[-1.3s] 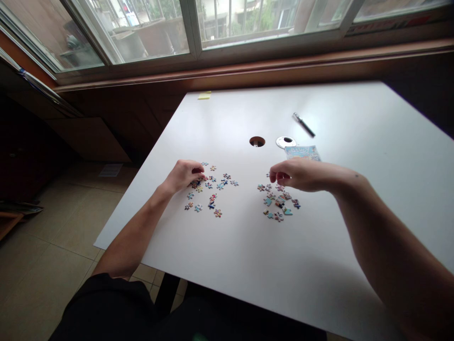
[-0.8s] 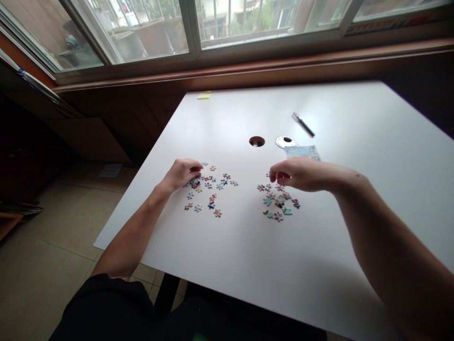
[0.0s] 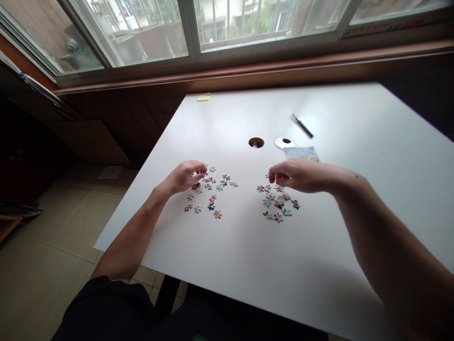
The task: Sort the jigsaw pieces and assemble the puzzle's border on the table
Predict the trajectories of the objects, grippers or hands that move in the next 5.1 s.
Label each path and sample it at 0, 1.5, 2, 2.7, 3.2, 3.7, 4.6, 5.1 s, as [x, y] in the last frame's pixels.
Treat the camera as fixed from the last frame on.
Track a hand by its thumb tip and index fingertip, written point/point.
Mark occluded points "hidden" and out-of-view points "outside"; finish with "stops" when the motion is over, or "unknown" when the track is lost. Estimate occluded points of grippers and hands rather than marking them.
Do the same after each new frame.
pink and blue jigsaw piece: hidden hidden [263, 212] [252, 203] stops
left hand: [204, 176]/[206, 175] [199, 172]/[203, 175] [256, 210]/[261, 217] [192, 170]/[191, 166] [210, 172]/[211, 171] [239, 198]/[242, 196] [190, 174]/[194, 170] [190, 172]/[190, 170]
right hand: [282, 184]/[274, 185] [288, 180]/[282, 181] [290, 178]/[285, 180] [290, 179]/[285, 181] [274, 181]/[273, 184] [248, 199]/[245, 197] [283, 183]/[278, 183] [288, 180]/[281, 181]

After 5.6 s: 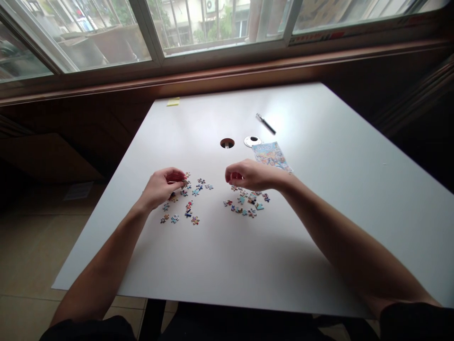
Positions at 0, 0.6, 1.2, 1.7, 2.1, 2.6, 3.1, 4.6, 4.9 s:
left hand: [188, 183]/[186, 178] [173, 178]/[177, 175] [185, 177]/[186, 175] [226, 182]/[228, 178] [229, 181]/[232, 180] [207, 160]/[208, 161] [169, 183]/[172, 181] [227, 189]/[227, 193] [197, 173]/[193, 177]
right hand: [233, 183]/[229, 185] [230, 186]/[226, 189] [232, 184]/[229, 186] [236, 179]/[235, 179] [254, 169]/[248, 170] [254, 166]/[251, 168] [256, 170]/[253, 172] stops

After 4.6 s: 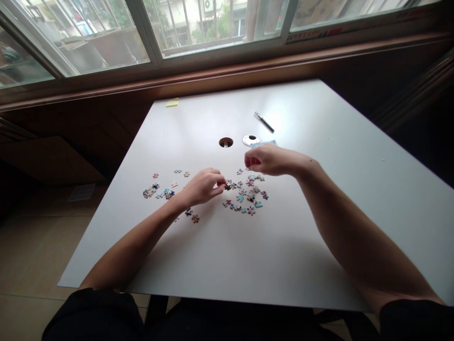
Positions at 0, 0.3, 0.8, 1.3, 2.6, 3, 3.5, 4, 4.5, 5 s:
teal jigsaw piece: hidden hidden hidden hidden hidden [156, 187] [209, 188] [251, 172] stops
left hand: [226, 187]/[226, 191] [196, 172]/[193, 176] [187, 179]/[191, 180] [210, 178]/[210, 181] [167, 178]/[166, 177] [160, 191]/[156, 187] [209, 186]/[209, 188] [161, 177]/[161, 177] [161, 185]/[161, 187] [167, 180]/[166, 182]
right hand: [253, 169]/[251, 170] [253, 171]/[252, 171] [254, 171]/[252, 172] [253, 170]/[252, 171] [253, 172]/[253, 173] [252, 172]/[252, 173] [215, 192]/[216, 188] [254, 175]/[253, 175] [259, 184]/[259, 185] [259, 183]/[258, 185]

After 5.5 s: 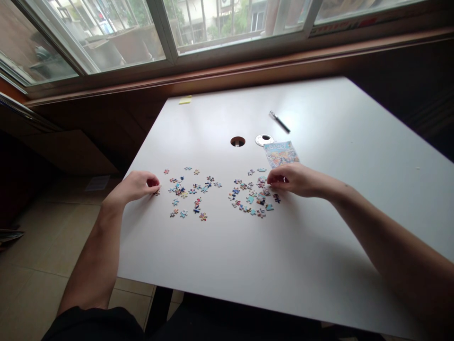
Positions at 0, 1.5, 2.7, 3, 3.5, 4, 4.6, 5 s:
orange and blue jigsaw piece: [174, 213] [174, 213] [174, 213] [173, 212] [155, 213] hidden hidden hidden
left hand: [160, 188]/[158, 188] [152, 189]/[150, 187] [171, 184]/[174, 183] [176, 206]/[179, 197] [159, 206]/[164, 186] [171, 210]/[177, 204] [172, 201]/[173, 193] [176, 194]/[175, 194]
right hand: [272, 185]/[271, 187] [273, 185]/[271, 187] [290, 194]/[290, 197] [288, 192]/[286, 192] [289, 192]/[289, 196] [286, 195]/[288, 198] [292, 194]/[290, 196] [291, 194]/[291, 197]

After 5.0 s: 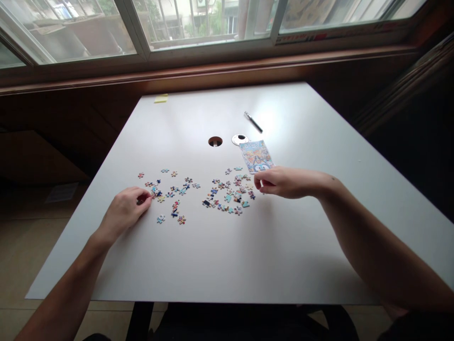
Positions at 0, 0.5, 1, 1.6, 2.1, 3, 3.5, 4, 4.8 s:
left hand: [152, 198]/[151, 199] [147, 203]/[147, 199] [153, 212]/[158, 211] [147, 190]/[149, 190] [151, 194]/[154, 191] [138, 196]/[146, 199] [136, 194]/[148, 190] [141, 193]/[158, 183] [155, 182]/[172, 173]

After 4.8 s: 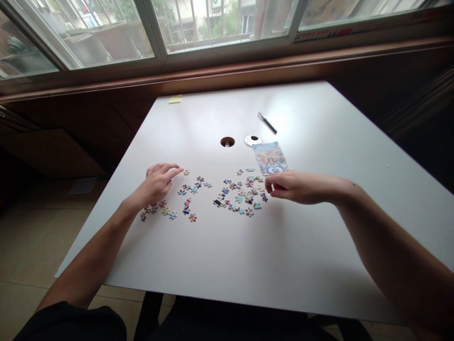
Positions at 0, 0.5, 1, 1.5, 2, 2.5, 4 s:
blue-grey jigsaw piece: [207, 185] [207, 185] [207, 185] [187, 181] hidden hidden hidden
left hand: [168, 180]/[184, 172] [180, 184]/[201, 177] [177, 181]/[192, 185] [175, 179]/[189, 182] [176, 197]/[184, 183] [176, 209]/[183, 185] [193, 188]/[192, 172]

